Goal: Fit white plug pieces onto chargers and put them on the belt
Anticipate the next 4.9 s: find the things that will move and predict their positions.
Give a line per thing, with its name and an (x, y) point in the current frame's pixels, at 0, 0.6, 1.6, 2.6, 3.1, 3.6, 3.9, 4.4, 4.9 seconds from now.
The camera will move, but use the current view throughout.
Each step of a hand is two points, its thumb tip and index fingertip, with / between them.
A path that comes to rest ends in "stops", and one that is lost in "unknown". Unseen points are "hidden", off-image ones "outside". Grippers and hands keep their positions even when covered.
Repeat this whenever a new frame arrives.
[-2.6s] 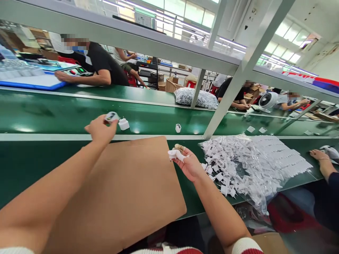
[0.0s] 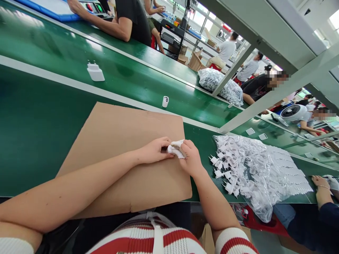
white charger body: (171, 150) (171, 149) (172, 153) (188, 91) (198, 110) stops
white charger body: (166, 102) (166, 102) (166, 102) (166, 102) (172, 122) (176, 140) (181, 156) (176, 150) (173, 149)
white two-pin plug piece: (174, 147) (172, 148) (174, 154) (155, 89) (141, 83) (94, 63) stops
white two-pin plug piece: hidden hidden hidden (214, 166) (201, 161) (201, 148) (189, 142) (176, 147) (174, 148)
left hand: (176, 155)/(174, 153) (175, 155)/(173, 154) (175, 156)/(171, 154) (158, 97)/(153, 97) unknown
right hand: (178, 151)/(172, 149) (180, 152)/(174, 151) (180, 152)/(174, 151) (213, 170)/(209, 161) (200, 164)/(198, 160) (199, 149)/(199, 143) (188, 138)/(187, 135) (179, 147)/(176, 143) (178, 149)/(175, 149)

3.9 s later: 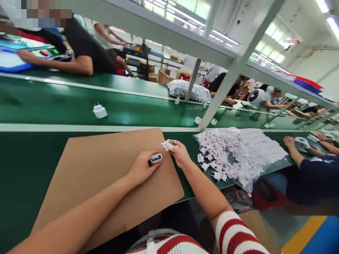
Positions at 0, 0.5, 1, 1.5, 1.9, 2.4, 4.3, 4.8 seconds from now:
white charger body: (155, 159) (151, 156) (149, 156) (148, 157) (151, 158) (151, 148) hidden hidden
white two-pin plug piece: (167, 146) (153, 152) (150, 154) (148, 154) (152, 155) (151, 145) hidden hidden
left hand: (163, 162)/(160, 154) (161, 161)/(157, 160) (160, 160)/(156, 160) (159, 161)/(155, 161) (159, 160)/(156, 161) (155, 151)/(153, 145) unknown
right hand: (165, 143)/(165, 141) (160, 154)/(156, 151) (160, 156)/(156, 157) (162, 158)/(156, 156) (162, 159)/(157, 157) (195, 162)/(194, 153) (165, 152)/(170, 149) (168, 153)/(168, 150)

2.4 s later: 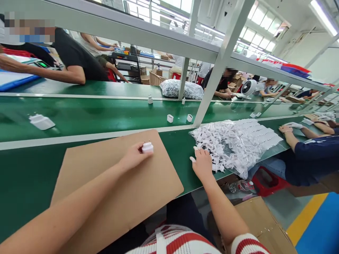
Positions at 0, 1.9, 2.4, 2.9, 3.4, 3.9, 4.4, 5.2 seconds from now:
white charger body: (147, 149) hidden hidden hidden hidden (42, 128) stops
white charger body: (170, 119) hidden hidden (149, 146) (151, 146) (150, 149) (144, 151) (145, 151)
white two-pin plug piece: (147, 145) hidden hidden hidden hidden (34, 124) stops
white two-pin plug piece: hidden (178, 148) (172, 147) (170, 142) (173, 143) (166, 141) (138, 147) (142, 148)
right hand: (193, 157)/(191, 149) (163, 151)/(168, 148) (166, 152)/(165, 149) (163, 150)/(165, 148) (163, 150)/(166, 144) (169, 145)/(167, 143) (162, 152)/(157, 153) (159, 155)/(155, 149)

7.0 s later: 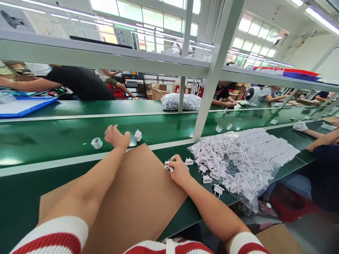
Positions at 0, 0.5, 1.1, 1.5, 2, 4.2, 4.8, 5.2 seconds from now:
white charger body: (97, 143) (106, 140) (138, 177) (133, 179) (130, 178) (137, 185) (132, 139) (125, 143)
white two-pin plug piece: (168, 166) (168, 170) (156, 170) (147, 176) (142, 175) (142, 179) (133, 135) (122, 139)
left hand: (128, 131)/(117, 127) (115, 140)/(112, 138) (156, 180)/(155, 171) (156, 180)/(155, 178) (155, 179)/(153, 180) outside/(223, 253) (161, 207)/(161, 177) (153, 222)/(161, 185)
right hand: (171, 168)/(166, 167) (167, 171)/(164, 164) (159, 170)/(159, 165) (157, 175)/(156, 177) (158, 173)/(157, 176) (162, 171)/(158, 169) (142, 135)/(144, 133) (159, 139)/(156, 133)

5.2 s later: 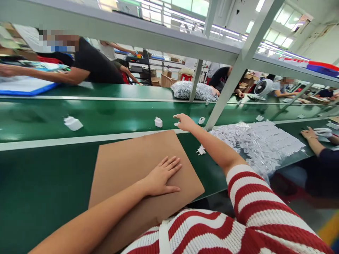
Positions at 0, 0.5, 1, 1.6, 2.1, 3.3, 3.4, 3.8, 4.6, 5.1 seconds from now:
white charger body: (195, 122) (195, 122) (195, 122) (188, 137) (172, 151) (162, 154) (162, 155) (175, 154) (152, 134) (140, 124)
white charger body: (202, 121) (202, 121) (202, 121) (202, 121) (202, 121) (202, 121) (202, 121) (202, 121) (202, 121) (176, 138)
white two-pin plug piece: (201, 150) (198, 149) (182, 150) (188, 145) (176, 152) (169, 154) (169, 154) (174, 152) (153, 133) (138, 120)
left hand: (181, 191)/(183, 165) (179, 189)/(183, 166) (178, 128)/(171, 123) (176, 142)/(175, 138) (178, 160)/(176, 158) (177, 159)/(177, 160) (177, 158)/(177, 159) (178, 159)/(177, 152) (149, 122)/(139, 113) (169, 139)/(170, 136)
right hand: (177, 126)/(174, 120) (196, 152)/(194, 149) (175, 154)/(176, 151) (182, 145)/(180, 145) (180, 154)/(178, 155) (182, 154)/(178, 155) (182, 155)/(177, 155) (190, 151)/(188, 143) (182, 153)/(184, 148) (187, 149)/(185, 145)

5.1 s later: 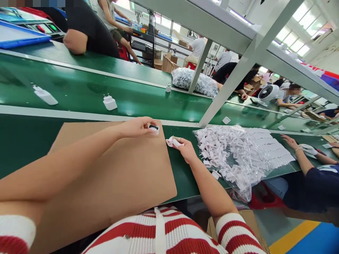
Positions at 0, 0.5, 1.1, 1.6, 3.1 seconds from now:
white charger body: (154, 130) (149, 147) (142, 148) (140, 148) (134, 107)
white two-pin plug piece: (172, 143) (166, 145) (151, 148) (149, 148) (134, 104)
left hand: (153, 130)/(156, 126) (160, 154)/(156, 142) (161, 154)/(159, 150) (160, 153)/(157, 153) (143, 111)/(134, 110)
right hand: (171, 144)/(171, 139) (167, 146)/(172, 141) (164, 149)/(158, 144) (162, 149)/(154, 145) (222, 183)/(225, 177)

